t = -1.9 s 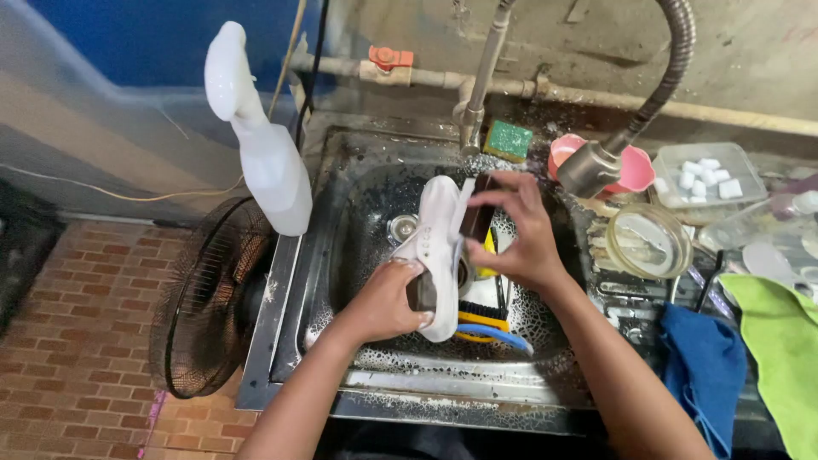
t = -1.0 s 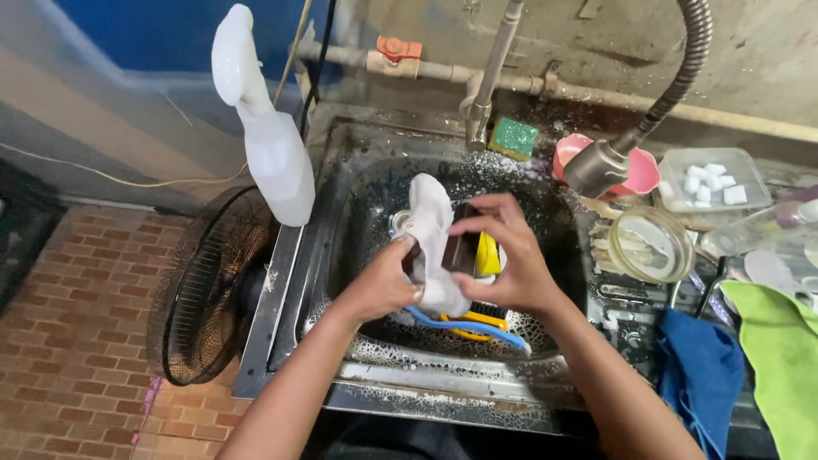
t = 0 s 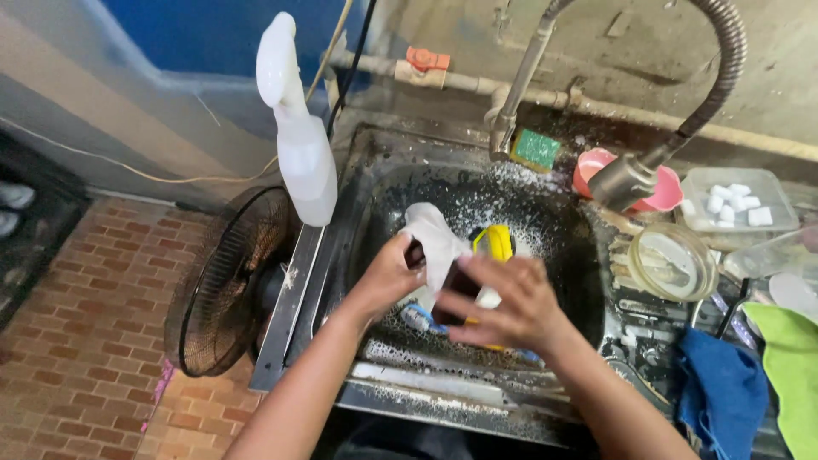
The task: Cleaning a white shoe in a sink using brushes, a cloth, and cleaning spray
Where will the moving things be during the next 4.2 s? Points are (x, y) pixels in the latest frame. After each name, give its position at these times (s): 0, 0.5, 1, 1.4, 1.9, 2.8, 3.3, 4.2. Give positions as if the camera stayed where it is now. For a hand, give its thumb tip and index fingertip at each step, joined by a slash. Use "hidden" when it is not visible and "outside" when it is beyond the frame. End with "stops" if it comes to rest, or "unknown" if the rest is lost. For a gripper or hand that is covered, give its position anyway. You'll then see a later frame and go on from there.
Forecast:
white canvas shoe: (435, 247) (439, 240) (453, 226) (460, 248) (460, 260) (457, 247) (459, 249) (451, 255)
dark brown scrub brush: (456, 291) (470, 275) (455, 251) (521, 203) (494, 209) (498, 228) (498, 223) (477, 242)
left hand: (447, 265)/(436, 248) (456, 317)/(444, 292) (457, 294)/(455, 279) (456, 295)/(449, 311) (455, 301)/(456, 311) (456, 306)/(447, 289) (458, 309)/(449, 287) (446, 316)/(450, 280)
right hand: (447, 333)/(434, 304) (459, 304)/(457, 260) (432, 281)/(460, 253) (499, 213)/(524, 188) (477, 222)/(495, 194) (485, 252)/(497, 220) (486, 240)/(501, 211) (459, 276)/(468, 233)

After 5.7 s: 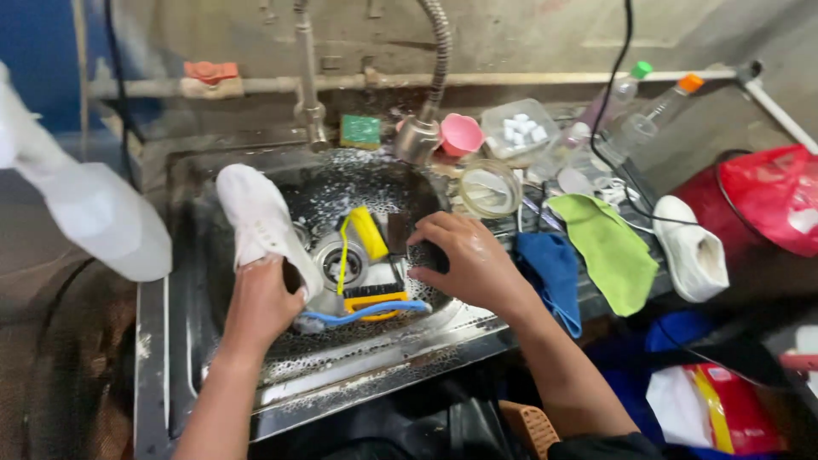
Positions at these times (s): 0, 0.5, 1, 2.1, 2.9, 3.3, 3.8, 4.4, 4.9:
white canvas shoe: (262, 233) (284, 254) (320, 281) (301, 294) (319, 304) (355, 305) (320, 332) (302, 286) (286, 291)
green microfiber cloth: (610, 250) (604, 246) (631, 254) (417, 236) (457, 253) (427, 259) (360, 300) (383, 316) (358, 319)
left hand: (301, 290)/(282, 273) (321, 324)/(311, 322) (304, 368)/(330, 351) (320, 370)/(321, 367) (343, 387)/(334, 387) (371, 388)/(367, 368) (359, 385)/(371, 353) (352, 368)/(339, 343) (349, 357)/(342, 328)
right hand: (415, 279)/(413, 245) (620, 258)/(647, 245) (665, 238)/(658, 231) (505, 236)/(457, 230) (521, 274)/(468, 201) (487, 263)/(422, 198) (394, 339)/(338, 313) (407, 349)/(371, 281) (375, 339)/(353, 299)

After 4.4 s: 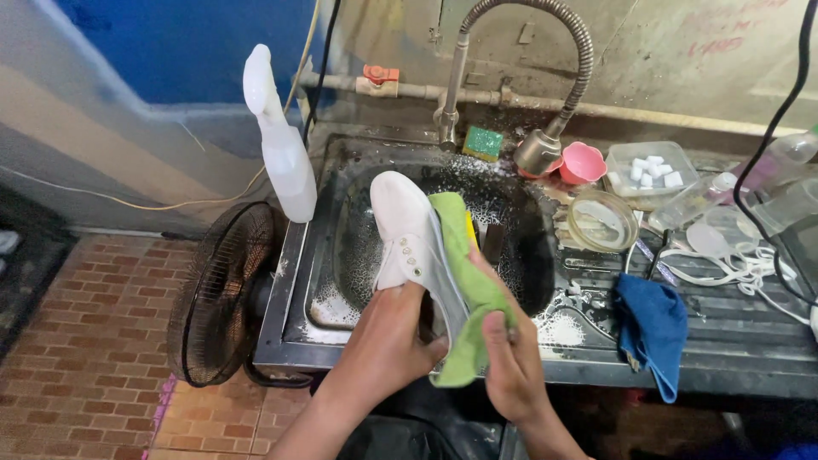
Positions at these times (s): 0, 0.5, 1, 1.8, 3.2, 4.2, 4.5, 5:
white canvas shoe: (412, 252) (399, 251) (402, 236) (442, 257) (420, 246) (481, 259) (498, 253) (526, 258)
green microfiber cloth: (473, 291) (447, 295) (440, 292) (512, 283) (464, 308) (527, 266) (542, 261) (561, 267)
left hand: (430, 333)/(427, 307) (431, 322)/(433, 296) (459, 310)/(450, 285) (417, 273)/(418, 239) (402, 263)/(384, 214) (461, 270)/(448, 227) (479, 256)/(461, 219) (525, 254)/(512, 223)
right hand: (490, 313)/(472, 258) (457, 315)/(451, 271) (442, 343)/(445, 295) (503, 303)/(491, 284) (464, 341)/(486, 279) (517, 292)/(527, 263) (541, 289)/(534, 286) (552, 284)/(550, 269)

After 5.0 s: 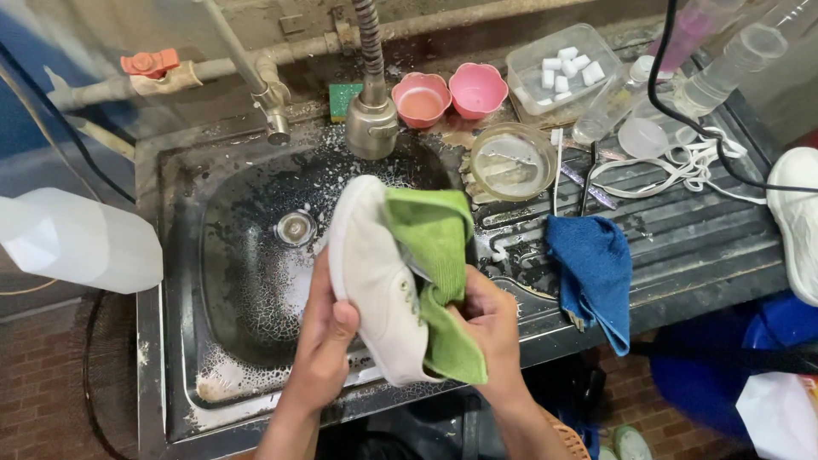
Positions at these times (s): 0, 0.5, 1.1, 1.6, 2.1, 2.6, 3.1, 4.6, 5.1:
white canvas shoe: (377, 284) (525, 267) (479, 260) (395, 352) (319, 435) (266, 408) (237, 378) (219, 351) (247, 372)
green microfiber cloth: (435, 268) (604, 279) (579, 288) (347, 335) (278, 312) (374, 340) (368, 329) (344, 360) (281, 315)
left hand: (344, 309)/(351, 235) (489, 272)/(508, 196) (437, 267)/(450, 202) (353, 366)/(363, 308) (260, 385)/(299, 320) (197, 393)/(236, 319) (162, 375)/(263, 310) (127, 378)/(216, 293) (155, 375)/(218, 309)
right hand: (426, 299)/(425, 273) (483, 306)/(483, 279) (484, 290)/(482, 249) (382, 353)/(350, 302) (325, 334)/(288, 296) (352, 386)/(379, 427) (336, 428)/(346, 385) (294, 414)/(359, 372) (299, 351)/(323, 358)

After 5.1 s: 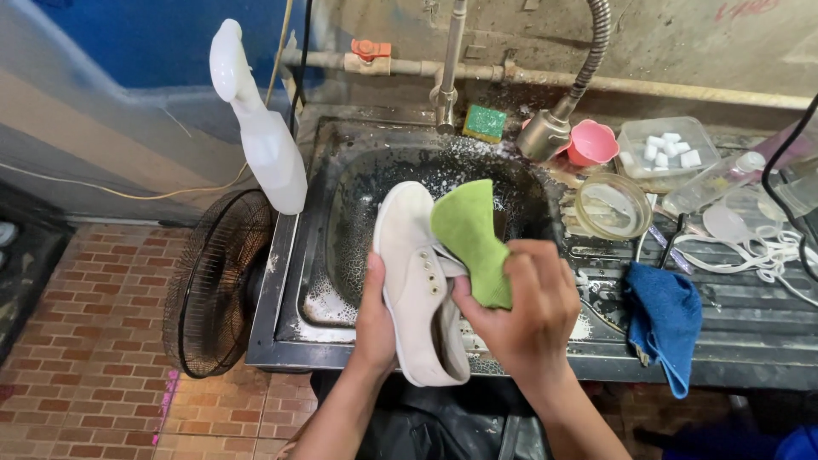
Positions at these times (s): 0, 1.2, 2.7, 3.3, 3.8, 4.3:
white canvas shoe: (417, 281) (411, 290) (414, 339) (422, 335) (463, 444) (432, 378)
green microfiber cloth: (474, 240) (476, 311) (473, 314) (484, 328) (463, 320) (508, 296)
left hand: (365, 257)/(402, 231) (358, 305)/(393, 244) (366, 308)/(429, 285) (384, 323)/(395, 281) (440, 379)/(450, 333) (388, 352)/(442, 344)
right hand: (472, 273)/(503, 277) (469, 334)/(475, 311) (455, 342)/(459, 332) (467, 357)/(481, 342) (473, 354)/(482, 296) (544, 310)/(534, 275)

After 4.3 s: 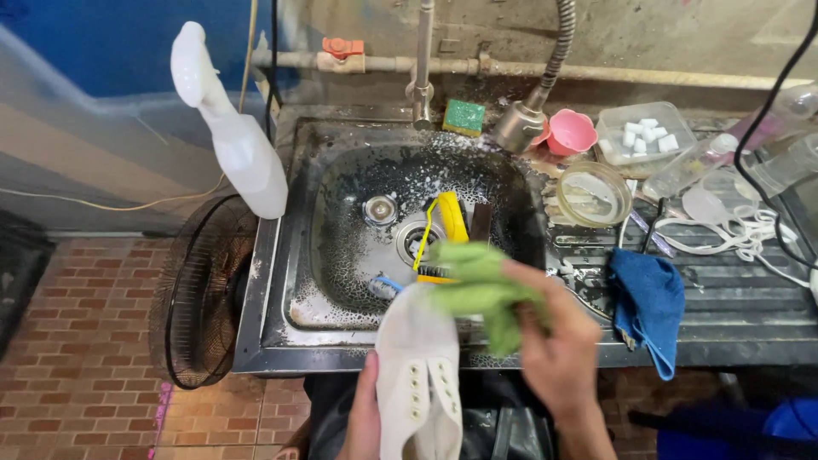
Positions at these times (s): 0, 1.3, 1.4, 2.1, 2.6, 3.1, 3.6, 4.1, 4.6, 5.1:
white canvas shoe: (418, 377) (405, 258) (394, 249) (381, 304) (427, 401) (373, 268) (374, 270) (374, 268) (458, 310) (489, 332)
green microfiber cloth: (486, 291) (423, 345) (426, 337) (532, 326) (483, 303) (534, 328) (479, 276) (478, 272) (511, 294) (563, 283)
left hand: (373, 355)/(428, 342) (363, 280)/(371, 252) (352, 269)/(386, 249) (356, 289)/(410, 276) (403, 363)/(458, 354) (309, 266)/(344, 233) (395, 291)/(350, 263) (397, 290)/(346, 264) (493, 353)/(422, 266) (455, 378)/(465, 327)
right hand: (522, 304)/(510, 269) (467, 371)/(467, 357) (475, 369)/(465, 342) (489, 381)/(495, 341) (472, 378)/(463, 345) (548, 395)/(581, 356) (425, 342)/(425, 304) (468, 337)/(444, 314) (485, 333)/(504, 307) (549, 297)/(561, 263)

